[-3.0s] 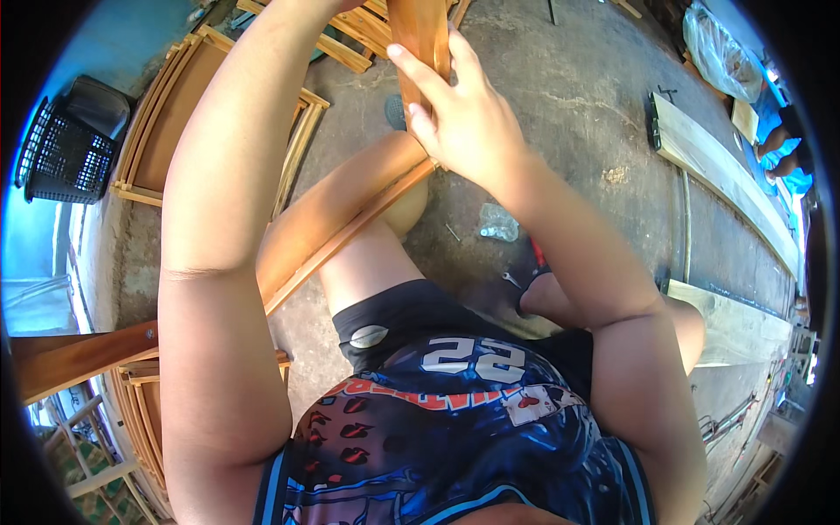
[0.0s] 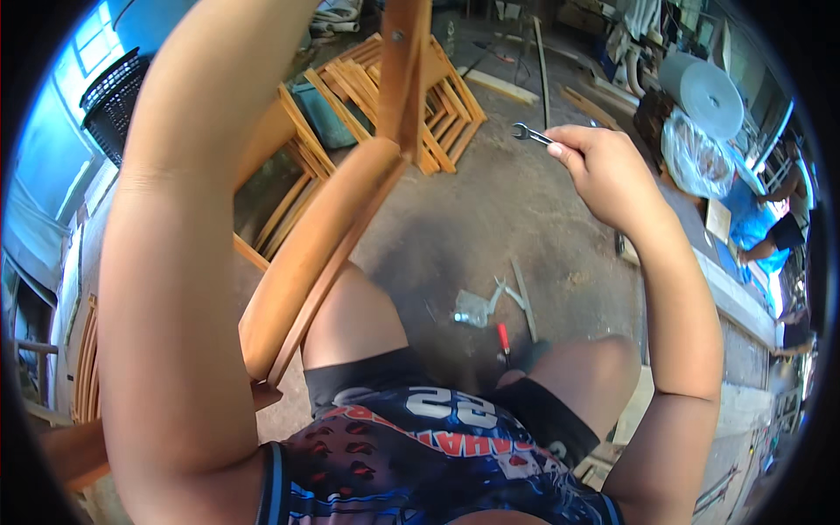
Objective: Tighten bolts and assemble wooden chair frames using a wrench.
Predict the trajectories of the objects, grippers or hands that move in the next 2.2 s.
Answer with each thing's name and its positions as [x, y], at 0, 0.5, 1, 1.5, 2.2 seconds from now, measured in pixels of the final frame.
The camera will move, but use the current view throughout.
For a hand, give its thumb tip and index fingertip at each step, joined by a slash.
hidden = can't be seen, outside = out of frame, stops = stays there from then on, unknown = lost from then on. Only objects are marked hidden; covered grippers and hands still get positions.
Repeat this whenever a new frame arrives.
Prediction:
small silver wrench: [533, 135] [399, 43] [365, 60] [360, 83] [361, 91]
wooden chair frame with tan leather: [322, 249] [347, 208] [337, 217] stops
right hand: [556, 150]/[551, 134] [440, 33]/[433, 31] [402, 47]/[392, 48] [362, 109]/[365, 109] [364, 117]/[359, 118]

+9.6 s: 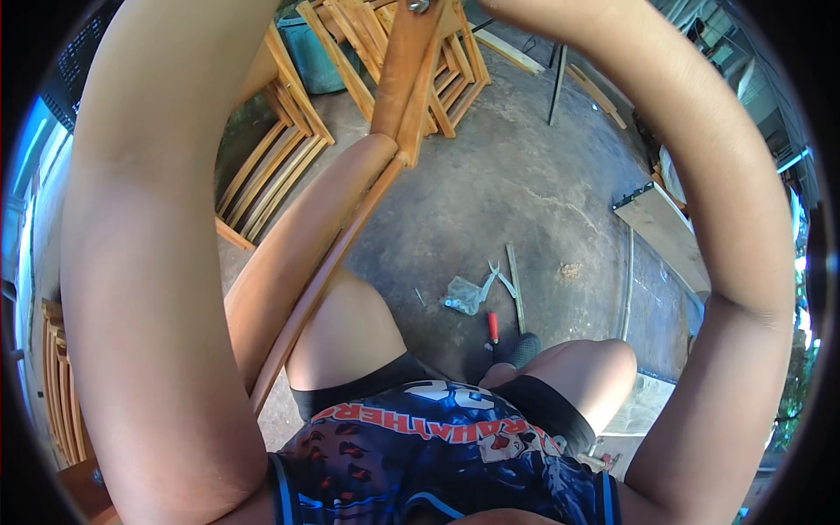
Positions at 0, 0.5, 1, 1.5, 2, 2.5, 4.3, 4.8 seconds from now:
small silver wrench: [420, 5] [467, 33] [447, 41] [414, 36] [399, 26] outside [558, 258] [586, 271]
wooden chair frame with tan leather: hidden [317, 236] [321, 228] [325, 221] [347, 214] [358, 192] hidden [115, 240]
right hand: outside [500, 47]/[478, 35] [463, 75]/[450, 49] [423, 74]/[422, 40] [441, 46]/[431, 29] outside [558, 268]/[573, 269] [582, 289]/[593, 289]

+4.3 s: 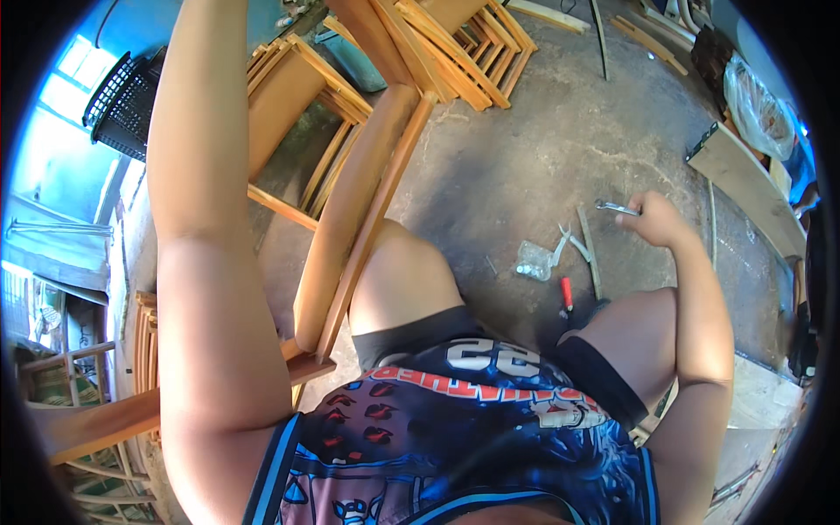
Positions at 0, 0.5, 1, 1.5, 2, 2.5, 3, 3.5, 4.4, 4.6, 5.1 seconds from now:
small silver wrench: [617, 209] [649, 222] [658, 217] [662, 219] [658, 227] [657, 239] [654, 239] [667, 259] [660, 245] [650, 232] [633, 206]
wooden chair frame with tan leather: hidden [201, 214] [311, 169] [349, 163] [367, 175] [430, 167] [378, 169] [422, 128] [305, 144] [298, 149] [298, 149]
right hand: [617, 220]/[635, 220] [647, 242]/[660, 243] [656, 234]/[665, 237] [659, 237]/[665, 240] [659, 246]/[664, 245] [654, 253]/[661, 251] [656, 260]/[662, 258] [668, 276]/[674, 270] [660, 261]/[666, 259] [652, 249]/[659, 246] [634, 219]/[644, 217]

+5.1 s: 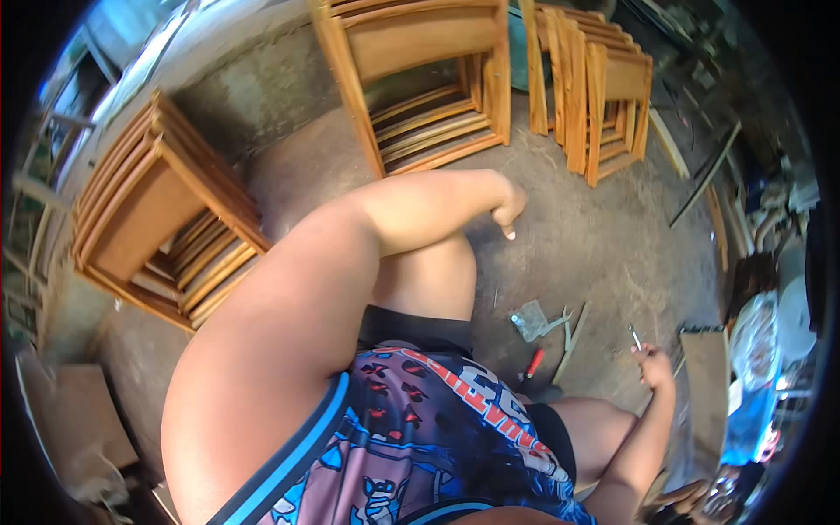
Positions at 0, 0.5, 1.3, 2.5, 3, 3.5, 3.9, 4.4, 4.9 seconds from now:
small silver wrench: [635, 340] [647, 369] [642, 374] [620, 385] [621, 397] [605, 381] [590, 359] [594, 375] [582, 364]
wooden chair frame with tan leather: [171, 236] [171, 236] [174, 244] [183, 251] [178, 243] [149, 245] [186, 164] [519, 105] [566, 183]
left hand: [510, 242]/[517, 217] [404, 184]/[396, 170] [123, 194]/[110, 174] [145, 205]/[130, 179] [188, 164]/[173, 144] [102, 207]/[93, 188] [142, 80]/[133, 63] outside [531, 81]/[514, 66]
right hand: [631, 349]/[636, 352] [640, 370]/[644, 375] [641, 382]/[644, 385] [615, 392]/[617, 398] [616, 401]/[625, 406] [602, 386]/[607, 387] [588, 372]/[591, 366] [589, 382]/[590, 380] [574, 374]/[578, 371]

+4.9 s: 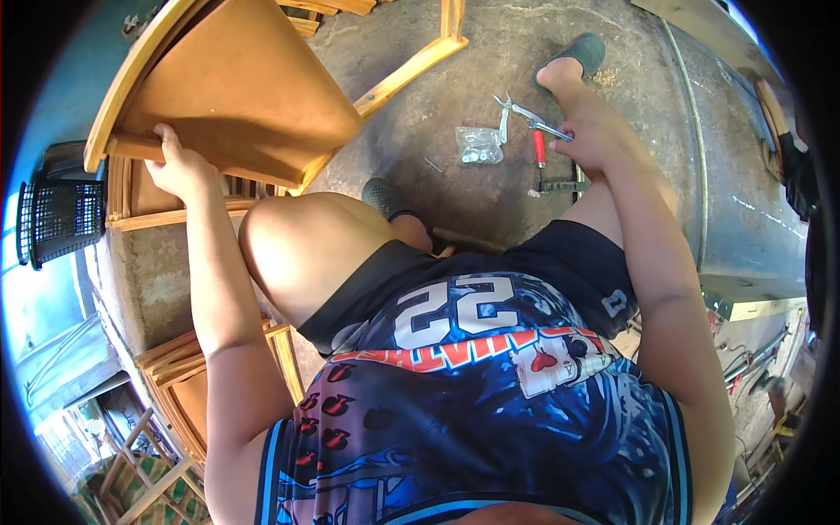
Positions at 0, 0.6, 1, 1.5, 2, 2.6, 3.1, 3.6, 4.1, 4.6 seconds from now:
small silver wrench: [550, 130] [527, 137] [479, 150] [484, 187] [453, 181] stops
wooden chair frame with tan leather: [269, 92] [299, 106] [304, 124] [304, 150] [307, 129] [313, 129] [344, 105] [337, 104] [295, 189] [289, 187]
left hand: [160, 126]/[156, 129] [193, 178]/[192, 177] [184, 226]/[178, 218] [214, 276]/[182, 248] [256, 153]/[222, 124] [280, 132]/[277, 120] [266, 144]/[265, 135] [263, 144]/[263, 137] [271, 117]/[268, 122] [263, 116]/[262, 118]
right hand: [552, 148]/[556, 139] [540, 158]/[546, 151] [500, 161]/[503, 160] [502, 188]/[502, 188] [456, 172]/[450, 168] [309, 113]/[296, 135] [296, 129]/[293, 149] [289, 143]/[288, 158] [308, 112]/[300, 128] [299, 109]/[291, 131]

